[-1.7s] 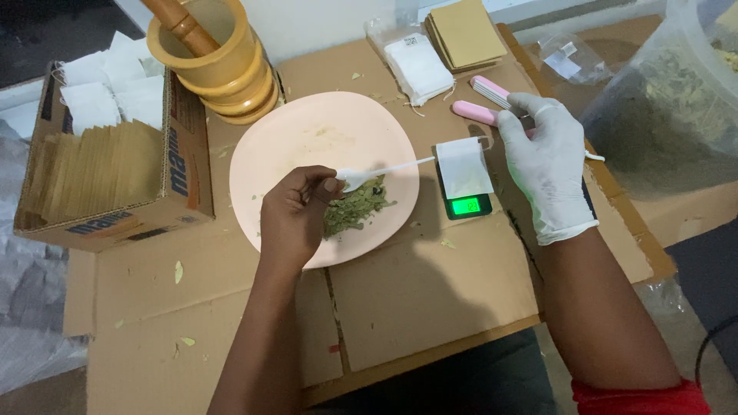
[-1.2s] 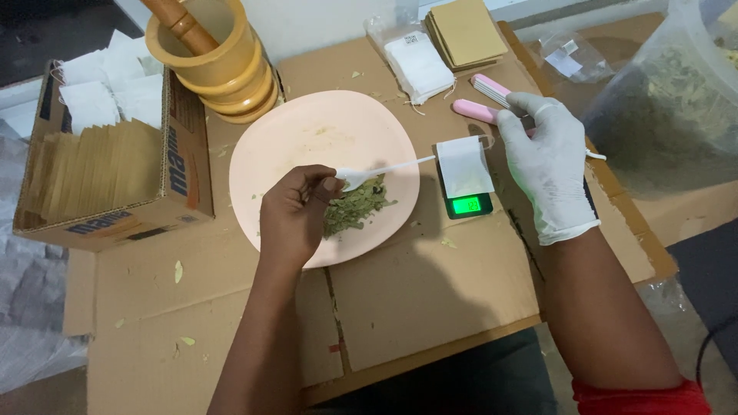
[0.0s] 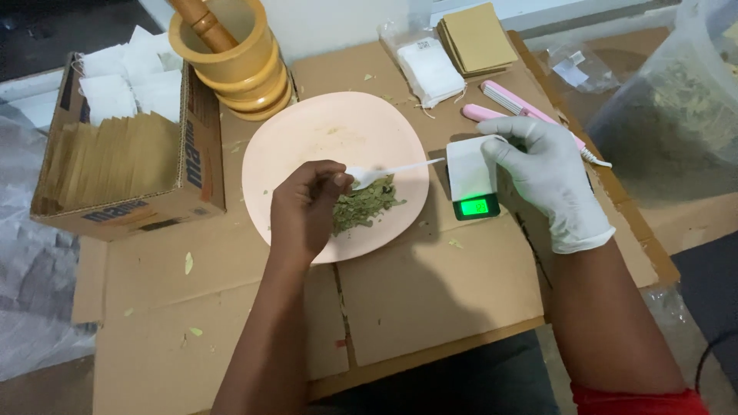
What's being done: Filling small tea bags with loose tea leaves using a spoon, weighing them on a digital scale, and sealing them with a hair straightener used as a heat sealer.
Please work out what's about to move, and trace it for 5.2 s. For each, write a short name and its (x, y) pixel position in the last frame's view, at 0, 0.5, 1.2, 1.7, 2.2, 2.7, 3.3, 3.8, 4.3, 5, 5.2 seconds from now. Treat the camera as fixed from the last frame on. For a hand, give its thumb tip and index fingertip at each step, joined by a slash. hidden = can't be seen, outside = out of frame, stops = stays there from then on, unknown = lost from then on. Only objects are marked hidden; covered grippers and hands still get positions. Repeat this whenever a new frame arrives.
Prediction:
small white filled tea bag: (472, 167) (400, 202) (391, 216) (389, 202) (374, 196) (374, 195) (389, 208) (397, 214) (407, 192) (417, 184) (460, 164)
left hand: (340, 177)/(345, 171) (346, 181)/(345, 168) (351, 178)/(355, 167) (391, 208)/(383, 191) (372, 192)/(368, 188) (369, 190)/(367, 189) (383, 203)/(377, 193) (366, 190)/(374, 182) (386, 202)/(379, 191) (400, 203)/(393, 194) (388, 199)/(387, 192)
right hand: (481, 145)/(476, 122) (398, 199)/(397, 180) (407, 199)/(401, 184) (405, 190)/(398, 175) (493, 225)/(498, 198) (490, 229)/(494, 205) (399, 209)/(401, 159) (403, 216)/(393, 189) (427, 196)/(432, 150) (439, 172)/(440, 154) (471, 136)/(471, 116)

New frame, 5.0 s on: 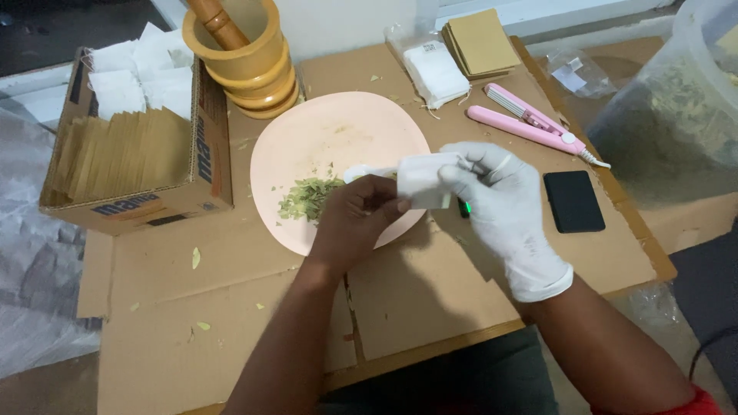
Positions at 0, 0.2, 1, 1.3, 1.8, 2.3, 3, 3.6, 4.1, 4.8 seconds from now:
small white filled tea bag: (426, 181) (468, 162) (478, 165) (476, 165) stops
left hand: (408, 200)/(401, 191) (396, 196)/(395, 189) (386, 186)/(385, 182) (384, 188)/(385, 183) stops
right hand: (447, 170)/(449, 152) (479, 135)/(479, 115) (488, 152)/(493, 139) (489, 154)/(493, 140) (515, 136)/(522, 113) (524, 131)/(536, 107) stops

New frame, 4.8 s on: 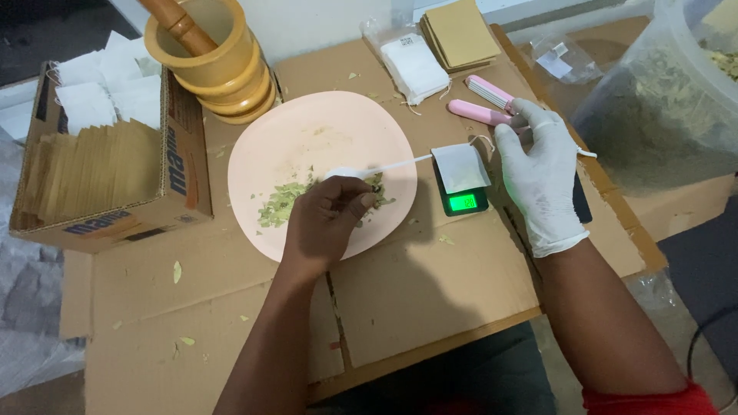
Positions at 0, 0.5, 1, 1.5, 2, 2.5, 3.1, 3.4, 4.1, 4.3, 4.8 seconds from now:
small white filled tea bag: (460, 167) (460, 168) (459, 168) (419, 146) (314, 168) (327, 174) (316, 171) (318, 173) (318, 175) (311, 171) (321, 170)
pink mini hair straightener: (502, 111) (502, 111) (502, 111) (502, 111) (502, 111) (502, 111) (502, 111) (514, 110) (398, 104) (331, 157) (332, 163)
left hand: (368, 193)/(367, 191) (367, 194)/(368, 190) (369, 194)/(367, 189) (386, 195)/(362, 156) (297, 168)/(298, 161) (310, 169)/(310, 161) (292, 167)/(292, 157) (302, 168)/(297, 159) (301, 170)/(303, 162) (297, 172)/(299, 157) (298, 172)/(278, 152)
right hand: (503, 127)/(512, 102) (471, 141)/(476, 117) (461, 141)/(467, 119) (442, 139)/(458, 93) (332, 156)/(334, 116) (332, 154)/(330, 146) (473, 82)/(492, 70) (506, 130)/(522, 122) (415, 132)/(423, 131) (365, 177)/(356, 126) (372, 181)/(358, 145)

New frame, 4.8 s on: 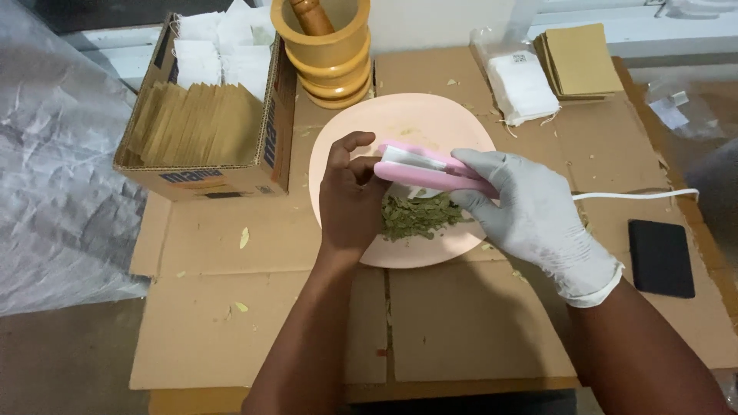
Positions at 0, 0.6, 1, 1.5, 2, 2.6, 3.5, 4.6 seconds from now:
left hand: (387, 169)/(372, 145) (399, 172)/(381, 142) (399, 173)/(384, 143) (401, 174)/(385, 145) (401, 181)/(389, 140) (397, 173)/(395, 148) stops
right hand: (463, 196)/(455, 156) (458, 190)/(459, 151) (465, 188)/(455, 156) (465, 179)/(466, 186) (469, 182)/(456, 168) (473, 188)/(458, 157) (468, 186)/(460, 158) (463, 186)/(460, 158)

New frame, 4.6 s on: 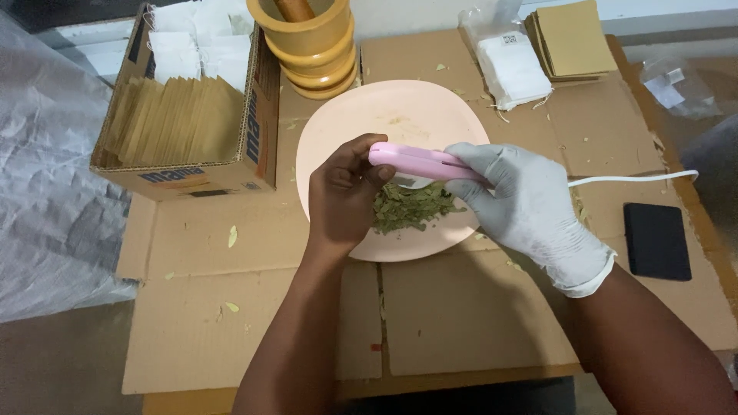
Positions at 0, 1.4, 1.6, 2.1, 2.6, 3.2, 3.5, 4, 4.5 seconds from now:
pink mini hair straightener: (432, 164) (435, 164) (434, 164) (434, 165) (434, 164) (434, 165) (435, 165) (435, 164) (452, 145)
left hand: (387, 166)/(384, 141) (388, 167)/(384, 142) (388, 168)/(384, 142) (388, 168)/(384, 142) (388, 169)/(385, 142) (388, 168)/(384, 142) (388, 167)/(384, 141) (388, 168)/(385, 141) (392, 169)/(370, 120)
right hand: (454, 177)/(450, 148) (461, 180)/(449, 155) (457, 180)/(450, 149) (462, 179)/(448, 151) (457, 185)/(454, 149) (458, 180)/(449, 152) (462, 181)/(452, 150) (456, 183)/(450, 149) (461, 163)/(462, 146)

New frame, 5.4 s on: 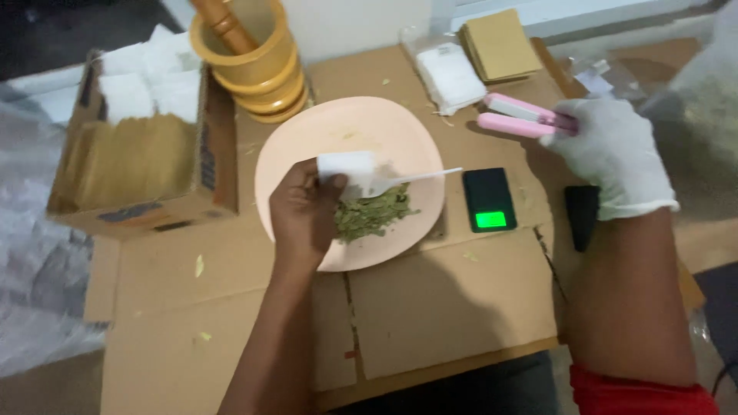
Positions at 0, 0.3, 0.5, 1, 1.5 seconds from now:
small white filled tea bag: (347, 174) (344, 175) (347, 177) (367, 188) (334, 264)
pink mini hair straightener: (540, 122) (540, 127) (540, 131) (546, 137) (546, 137)
left hand: (341, 178)/(336, 164) (343, 179)/(331, 161) (343, 178)/(335, 162) (358, 191)/(351, 176) (310, 263)/(299, 240)
right hand: (544, 140)/(550, 124) (544, 142)/(554, 129) (536, 143)/(551, 122) (384, 189)/(382, 146) (350, 258)/(327, 224)

